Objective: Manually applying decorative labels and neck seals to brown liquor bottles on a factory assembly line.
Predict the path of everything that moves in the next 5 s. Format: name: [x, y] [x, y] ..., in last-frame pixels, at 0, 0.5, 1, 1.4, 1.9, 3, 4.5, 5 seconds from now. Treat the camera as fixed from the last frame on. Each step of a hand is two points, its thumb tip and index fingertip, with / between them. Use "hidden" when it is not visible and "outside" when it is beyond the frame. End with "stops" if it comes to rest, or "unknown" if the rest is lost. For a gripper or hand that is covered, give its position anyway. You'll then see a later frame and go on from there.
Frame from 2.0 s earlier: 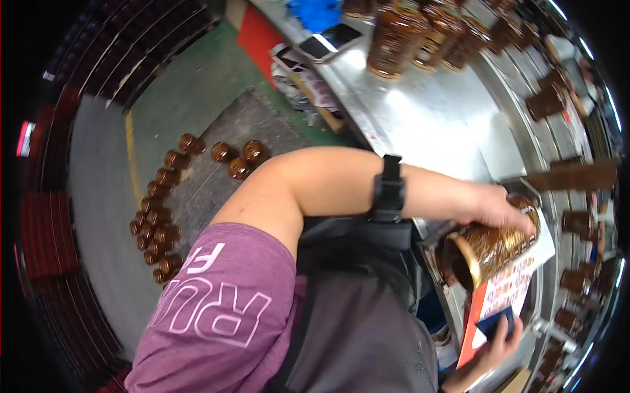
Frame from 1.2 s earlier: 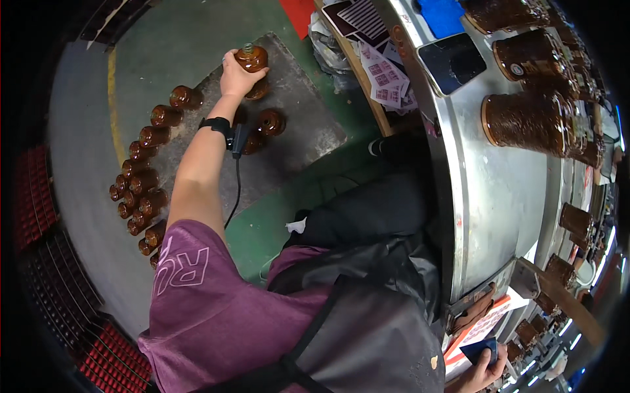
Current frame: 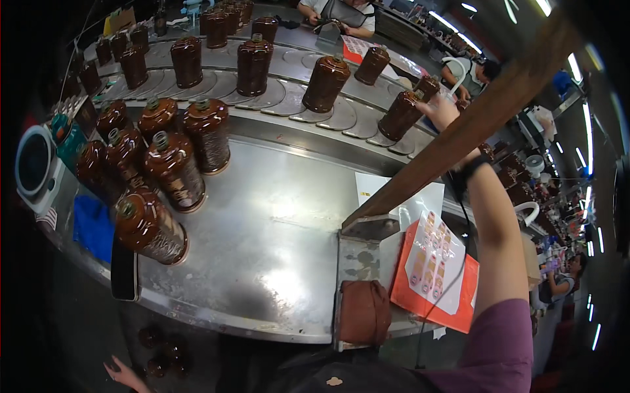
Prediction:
brown liquor bottle: [401, 115] [434, 134] [417, 328] [366, 291] [361, 270] stops
dark blue squeegee: [451, 211] [448, 149] [463, 302] [407, 290] [426, 295] [485, 289] [492, 283] [488, 283]
left hand: [110, 356]/[104, 361] [170, 388]/[138, 381] [425, 343]/[406, 263] [375, 277]/[347, 244] [349, 266]/[331, 227] [325, 276]/[298, 234] [276, 247]/[274, 225] [276, 245]/[279, 225]
right hand: [417, 107]/[429, 104] [446, 121]/[453, 117] [445, 270]/[436, 266] [383, 267]/[373, 249] [418, 268]/[411, 256] [480, 277]/[484, 287] [484, 273]/[488, 271] [481, 275]/[485, 273]

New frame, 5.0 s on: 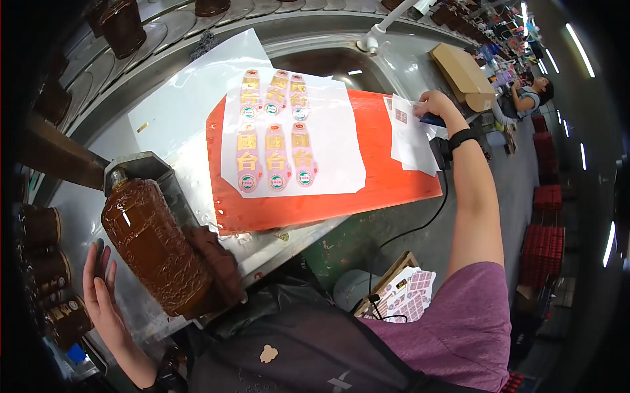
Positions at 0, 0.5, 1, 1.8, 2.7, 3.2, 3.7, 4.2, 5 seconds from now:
brown liquor bottle: [156, 246] [156, 246] [165, 243] [169, 234] [166, 240] [167, 239] stops
dark blue squeegee: [432, 120] [411, 97] [260, 196] [207, 230] [208, 249] [204, 242] [203, 252] [206, 255] [211, 255]
square gold-character decal: [418, 107] [370, 117] [208, 173] [166, 228] [160, 244] [163, 242] [157, 246] stops
left hand: [93, 276]/[93, 246] [122, 294]/[94, 242] [208, 302]/[117, 229] [164, 242]/[120, 200] [159, 239]/[116, 199] [163, 240]/[118, 199] [162, 242]/[118, 200] [163, 241]/[118, 199] [147, 230]/[120, 197]
right hand: [416, 113]/[422, 108] [391, 69]/[390, 68] [212, 181]/[213, 160] [175, 233]/[161, 201] [165, 228]/[164, 175] [161, 213]/[161, 204] [170, 236]/[159, 219] [162, 229]/[165, 220] [162, 229]/[166, 177]

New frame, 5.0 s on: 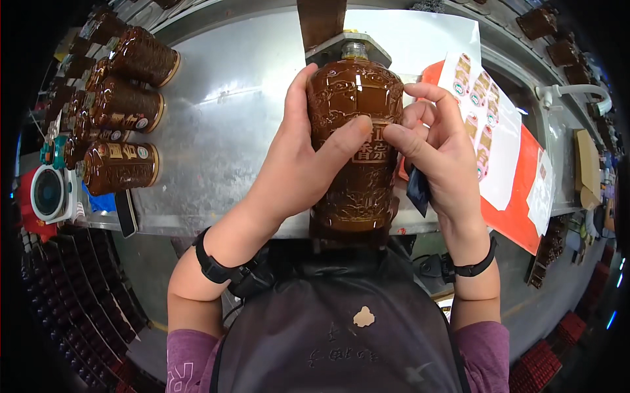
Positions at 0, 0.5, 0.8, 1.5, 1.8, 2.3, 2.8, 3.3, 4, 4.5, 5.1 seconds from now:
brown liquor bottle: [354, 140] [355, 142] [356, 142] [353, 143] [352, 142] [354, 141] [356, 142] [360, 141] [358, 143] [374, 146] [354, 139]
dark blue squeegee: [417, 190] [416, 192] [414, 190] [418, 193] [420, 189] [416, 140] [411, 175] [421, 136] [447, 118] [545, 225] [537, 239]
left hand: [366, 123]/[317, 72] [365, 129]/[314, 73] [373, 151]/[313, 74] [364, 127]/[318, 72] [360, 130]/[318, 69] [367, 153]/[307, 75] [369, 189]/[308, 91] [373, 190]/[310, 90] [349, 200]/[354, 147] [344, 213]/[359, 156] [335, 214]/[359, 177]
right hand: [386, 133]/[404, 91] [384, 139]/[406, 91] [382, 139]/[405, 92] [390, 134]/[402, 92] [398, 130]/[404, 95] [414, 149]/[409, 110] [413, 180]/[387, 163] [423, 171]/[395, 138] [435, 118]/[435, 104] [562, 221]/[557, 211] [546, 214]/[541, 221]

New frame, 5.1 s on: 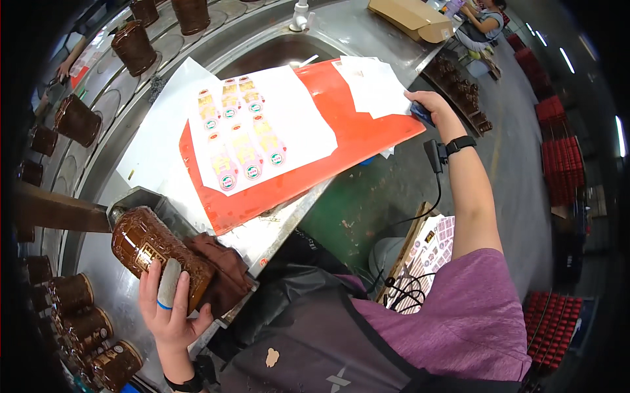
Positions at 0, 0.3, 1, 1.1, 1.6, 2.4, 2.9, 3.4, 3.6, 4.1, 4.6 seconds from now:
dark blue squeegee: [421, 113] [418, 114] [439, 127] [440, 129] [442, 142] [352, 59] [329, 59] [314, 59] [308, 41] [186, 256] [192, 251]
small pinkish decal: [407, 96] [409, 96] [433, 102] [436, 104] [438, 110] [310, 46] hidden hidden hidden hidden hidden
long gold-lettered decal: hidden hidden hidden hidden hidden hidden hidden [284, 62] [269, 52] [160, 255] [163, 252]
left hand: [201, 301]/[183, 273] [200, 300]/[183, 273] [193, 286]/[162, 254] [191, 286]/[160, 253] [186, 286]/[156, 259] [193, 289]/[158, 266] [203, 295]/[147, 278] [201, 296]/[141, 283] [209, 290]/[137, 272] [212, 289]/[138, 254] [187, 266]/[124, 250]
right hand: [404, 90]/[408, 99] [406, 92]/[410, 100] [440, 100]/[441, 105] [447, 104]/[448, 112] [448, 113]/[451, 115] [320, 36]/[318, 39] [307, 58]/[318, 49] [293, 62]/[289, 59] [275, 39]/[273, 34] [155, 245]/[144, 232] [151, 243]/[149, 229]

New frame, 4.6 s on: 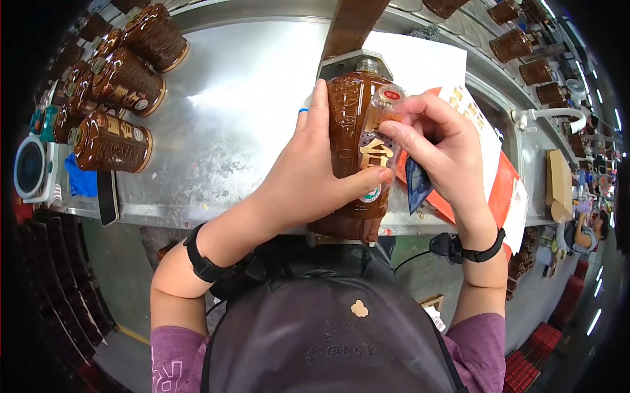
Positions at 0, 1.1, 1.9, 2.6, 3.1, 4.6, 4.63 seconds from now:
dark blue squeegee: [417, 184] [411, 172] [412, 175] [411, 170] [412, 171] [418, 163] [419, 162]
left hand: [387, 182]/[321, 86] [374, 173]/[317, 81] [376, 116]/[341, 77] [376, 118]/[341, 77] [377, 118]/[342, 79] [376, 93]/[350, 75] [375, 92]/[350, 75]
right hand: [386, 129]/[390, 117] [384, 112]/[388, 105] [384, 115]/[391, 104] [387, 110]/[394, 102] [386, 110]/[394, 102] [390, 100]/[393, 81] [390, 99]/[392, 81]

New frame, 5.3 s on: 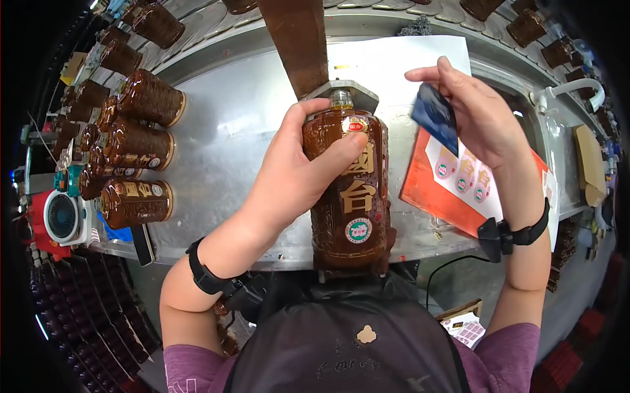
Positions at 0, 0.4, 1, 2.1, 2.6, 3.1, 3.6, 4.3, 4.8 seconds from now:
dark blue squeegee: [435, 117] [394, 98] [384, 100] [376, 93] [390, 110] [395, 108] [375, 93] [387, 106] [412, 110]
right hand: [431, 68]/[407, 79] [394, 100]/[381, 73] [375, 116]/[363, 87] [363, 103]/[357, 90] [375, 117]/[377, 96] [382, 109]/[386, 94] [368, 114]/[359, 88] [379, 124]/[371, 97] [392, 126]/[392, 103]

